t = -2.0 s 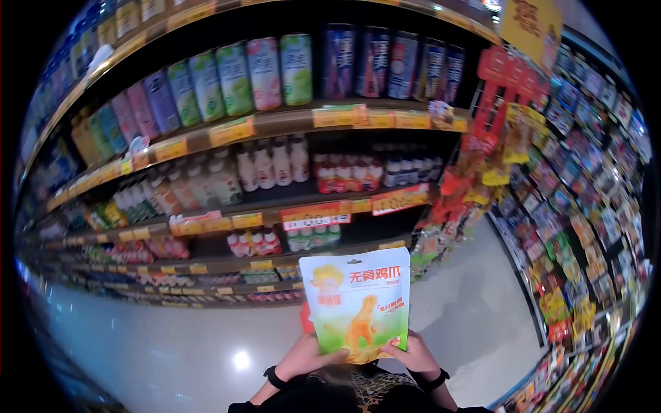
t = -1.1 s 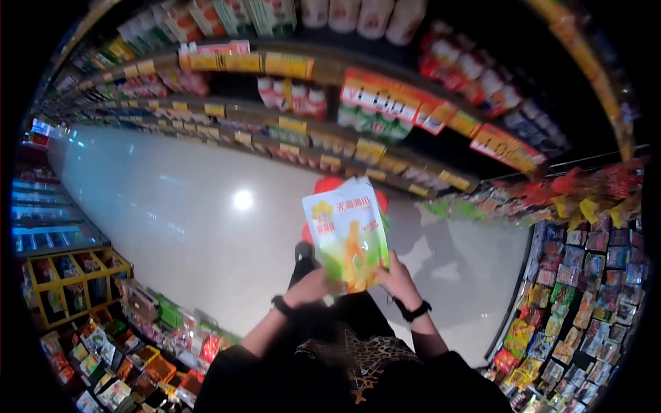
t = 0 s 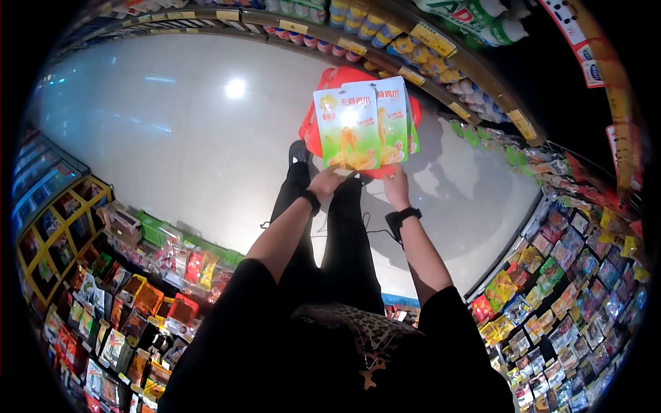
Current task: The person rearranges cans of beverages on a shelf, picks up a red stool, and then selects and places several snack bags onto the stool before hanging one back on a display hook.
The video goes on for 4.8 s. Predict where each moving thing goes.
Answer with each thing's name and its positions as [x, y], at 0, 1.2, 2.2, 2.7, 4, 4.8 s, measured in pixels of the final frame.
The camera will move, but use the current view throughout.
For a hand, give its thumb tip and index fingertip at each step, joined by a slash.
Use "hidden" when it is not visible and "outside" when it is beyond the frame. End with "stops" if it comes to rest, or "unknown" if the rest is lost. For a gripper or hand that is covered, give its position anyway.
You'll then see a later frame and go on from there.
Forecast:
left hand: [344, 180]/[345, 174] [230, 385]/[227, 378] [237, 405]/[230, 402] [188, 397]/[181, 394] [79, 324]/[77, 320] [57, 292]/[56, 290]
right hand: [384, 173]/[391, 164] [371, 369]/[371, 360] [270, 412]/[267, 410] [189, 395]/[187, 393] [63, 303]/[63, 301] [46, 271]/[46, 271]

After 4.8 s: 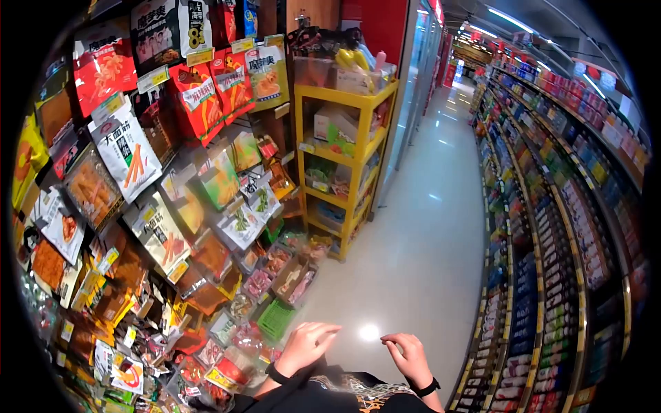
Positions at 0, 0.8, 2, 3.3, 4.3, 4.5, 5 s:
white and green chicken feet snack bag: [246, 151] [246, 151] [243, 149] [272, 170] [324, 404] outside outside
left hand: [334, 336]/[337, 329] [260, 221]/[261, 217] [234, 145]/[228, 152] [274, 189]/[269, 190] [369, 409]/[358, 411] outside outside
right hand: [387, 343]/[385, 341] [299, 217]/[297, 217] [257, 140]/[252, 141] [286, 155]/[285, 159] [334, 342]/[328, 358] [355, 370]/[354, 380] outside

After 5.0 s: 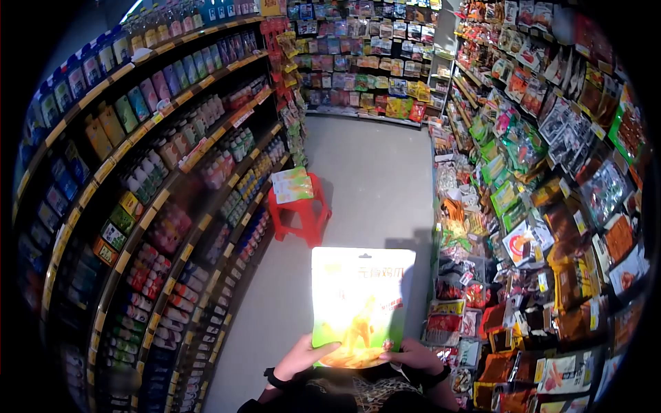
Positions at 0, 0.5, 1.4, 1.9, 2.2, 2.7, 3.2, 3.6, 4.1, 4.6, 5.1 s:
white and green chicken feet snack bag: [360, 307] [425, 226] [405, 178] [336, 144] [309, 137] [281, 140] [286, 155] [291, 176] [290, 181] stops
left hand: [337, 346]/[337, 335] [423, 255]/[417, 247] [401, 186]/[396, 187] [330, 152]/[327, 151] [294, 144]/[291, 138] [283, 141]/[275, 140] [291, 153]/[285, 157] [298, 172]/[295, 180] [298, 174]/[297, 183] [294, 173]/[288, 181] [306, 161]/[296, 165]
right hand: [382, 358]/[385, 358] [447, 260]/[445, 261] [422, 205]/[417, 198] [350, 153]/[349, 154] [325, 135]/[322, 137] [297, 126]/[291, 124] [297, 138]/[290, 137] [301, 162]/[293, 163] [300, 168]/[292, 166] [297, 162]/[292, 163] [287, 152]/[282, 155]

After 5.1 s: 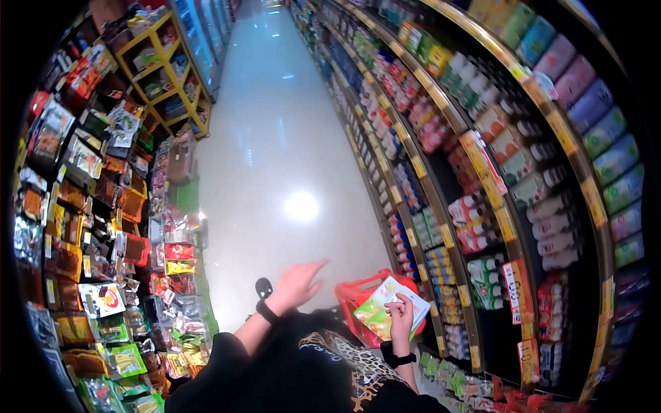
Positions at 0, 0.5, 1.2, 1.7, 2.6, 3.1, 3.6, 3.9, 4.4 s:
left hand: [322, 281]/[326, 259] [187, 249]/[187, 234] [123, 276]/[121, 267] [122, 234]/[121, 228] [149, 114]/[150, 112] [129, 94]/[130, 93] [119, 100]/[119, 99] [114, 95]/[112, 95] [99, 106]/[98, 109]
right hand: [392, 304]/[396, 295] [269, 265]/[269, 260] [162, 239]/[162, 239] [155, 192]/[155, 193] [186, 98]/[186, 100] [158, 80]/[158, 81] [142, 88]/[142, 91] [126, 86]/[126, 88] [100, 114]/[101, 118]

